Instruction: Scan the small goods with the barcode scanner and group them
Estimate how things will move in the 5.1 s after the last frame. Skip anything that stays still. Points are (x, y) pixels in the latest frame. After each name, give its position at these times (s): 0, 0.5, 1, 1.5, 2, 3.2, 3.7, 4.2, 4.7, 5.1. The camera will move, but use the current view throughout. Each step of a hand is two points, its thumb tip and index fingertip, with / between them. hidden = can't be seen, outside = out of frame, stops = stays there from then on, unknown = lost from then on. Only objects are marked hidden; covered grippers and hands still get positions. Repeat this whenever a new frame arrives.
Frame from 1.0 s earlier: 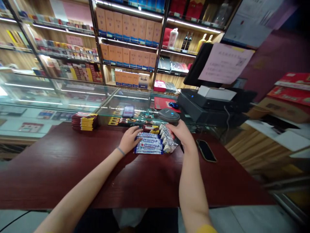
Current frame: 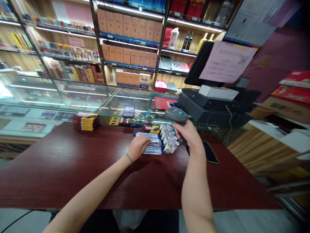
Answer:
dark gray barcode scanner: (177, 116) (167, 116) (157, 117) (130, 136) (132, 131) (136, 129) (138, 127) (151, 121) (170, 117) (169, 117)
blue and white candy stick: hidden (119, 130) (113, 130) (114, 132) (111, 128) (75, 135) (78, 132) stops
left hand: (150, 142)/(151, 142) (120, 124)/(121, 125) (116, 130)/(118, 127) (114, 135)/(117, 132) (114, 129)/(114, 127) (80, 138)/(83, 134) (80, 138)/(82, 130) (123, 140)/(127, 135) (150, 145)/(153, 142) (139, 133)/(142, 129)
right hand: (172, 124)/(177, 125) (162, 125)/(166, 126) (151, 124)/(154, 123) (132, 145)/(132, 136) (133, 141)/(134, 131) (134, 136)/(136, 129) (136, 134)/(138, 127) (149, 129)/(149, 124) (167, 127)/(168, 124) (165, 126)/(168, 123)

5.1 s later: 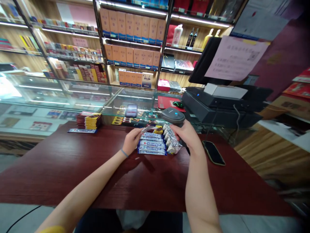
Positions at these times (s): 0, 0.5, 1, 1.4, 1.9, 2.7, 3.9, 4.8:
dark gray barcode scanner: (173, 116) (152, 121) (135, 135) (137, 133) (137, 129) (121, 137) (152, 122) (175, 117)
blue and white candy stick: (144, 130) (119, 132) (118, 133) (117, 133) (104, 122) (78, 135) stops
left hand: (142, 132)/(145, 129) (119, 132)/(121, 130) (118, 134)/(120, 131) (117, 133)/(119, 131) (103, 126)/(104, 124) (79, 136)/(84, 135) (127, 133)/(129, 128) (151, 130)/(153, 129)
right hand: (169, 126)/(171, 123) (149, 130)/(151, 122) (136, 143)/(137, 135) (137, 141)/(139, 132) (135, 138)/(137, 129) (121, 146)/(122, 138) (151, 130)/(151, 125) (172, 126)/(175, 125)

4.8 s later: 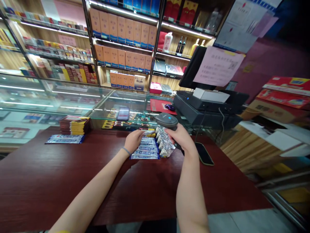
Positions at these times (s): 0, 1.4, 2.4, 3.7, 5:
dark gray barcode scanner: (167, 120) (129, 136) (116, 142) (122, 135) (167, 120)
blue and white candy stick: (145, 131) (108, 136) (61, 142) (59, 144) (59, 145)
left hand: (143, 134)/(145, 133) (110, 137)/(112, 137) (61, 144)/(69, 140) (68, 142)/(72, 134) (143, 138)/(145, 137)
right hand: (164, 130)/(167, 129) (130, 145)/(130, 134) (117, 151)/(117, 142) (124, 145)/(124, 135) (163, 129)/(165, 127)

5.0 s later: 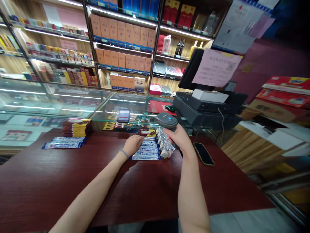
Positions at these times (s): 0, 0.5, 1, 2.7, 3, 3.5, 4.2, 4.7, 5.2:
dark gray barcode scanner: (167, 120) (147, 125) (133, 134) hidden (108, 148) (122, 137) (158, 126) (164, 127) (159, 126)
blue and white candy stick: (145, 138) (117, 136) (113, 135) (54, 152) (56, 150) stops
blue and white candy stick: hidden hidden hidden hidden hidden hidden hidden (145, 145) (124, 134)
left hand: (144, 139)/(145, 138) (118, 135)/(119, 133) (113, 134)/(114, 133) (55, 152)/(63, 150) (55, 153)/(64, 149) (83, 147)/(88, 141) (141, 146)/(144, 141) (146, 151)/(147, 150) (124, 132)/(126, 134)
right hand: (163, 130)/(165, 128) (145, 134)/(146, 125) (134, 143)/(133, 133) unknown

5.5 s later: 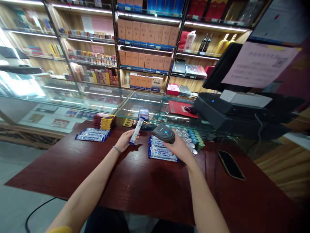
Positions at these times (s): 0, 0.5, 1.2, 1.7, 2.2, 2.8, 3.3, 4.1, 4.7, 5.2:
dark gray barcode scanner: (164, 134) (160, 134) (143, 131) (128, 144) (140, 135) (177, 124) (193, 125) (178, 125) (168, 125) (148, 132)
blue and white candy stick: (137, 131) (136, 130) (92, 134) (87, 142) stops
blue and white candy stick: hidden hidden hidden hidden hidden hidden (162, 140) (153, 124) (145, 120) (104, 135)
left hand: (135, 131)/(138, 130) (135, 130)/(137, 129) (96, 135)/(99, 130) (86, 143)/(92, 139) (98, 142)/(103, 135) (151, 137)/(154, 131) (162, 147)/(164, 143) (152, 124)/(153, 125) (145, 123)/(145, 119) (99, 138)/(104, 133)
right hand: (164, 143)/(165, 132) (161, 143)/(160, 133) (143, 140)/(144, 132) (131, 154)/(130, 146) (142, 145)/(142, 136) (175, 133)/(175, 129) (190, 134)/(192, 132) (178, 135)/(176, 127) (167, 134)/(168, 125) (147, 141)/(149, 134)

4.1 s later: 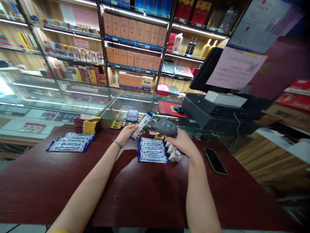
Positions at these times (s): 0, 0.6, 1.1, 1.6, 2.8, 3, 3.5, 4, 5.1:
dark gray barcode scanner: (166, 127) (157, 127) (136, 135) (121, 146) (141, 132) (154, 127) (178, 125) (180, 128) (150, 131)
blue and white candy stick: (141, 126) (133, 122) (87, 140) (65, 153) (62, 152) stops
blue and white candy stick: hidden hidden hidden hidden hidden hidden hidden (154, 152) (129, 129)
left hand: (140, 126)/(142, 127) (133, 125)/(133, 121) (80, 145)/(85, 138) (59, 154)/(68, 148) (101, 147)/(104, 138) (121, 143)/(125, 136) (152, 147)/(155, 141) (155, 162)/(156, 156) (133, 127)/(132, 128)
right hand: (166, 137)/(165, 128) (156, 137)/(156, 126) (135, 145)/(137, 137) (123, 156)/(124, 147) (141, 142)/(142, 132) (152, 138)/(152, 129) (174, 135)/(175, 131) (178, 137)/(179, 134) (150, 140)/(151, 130)

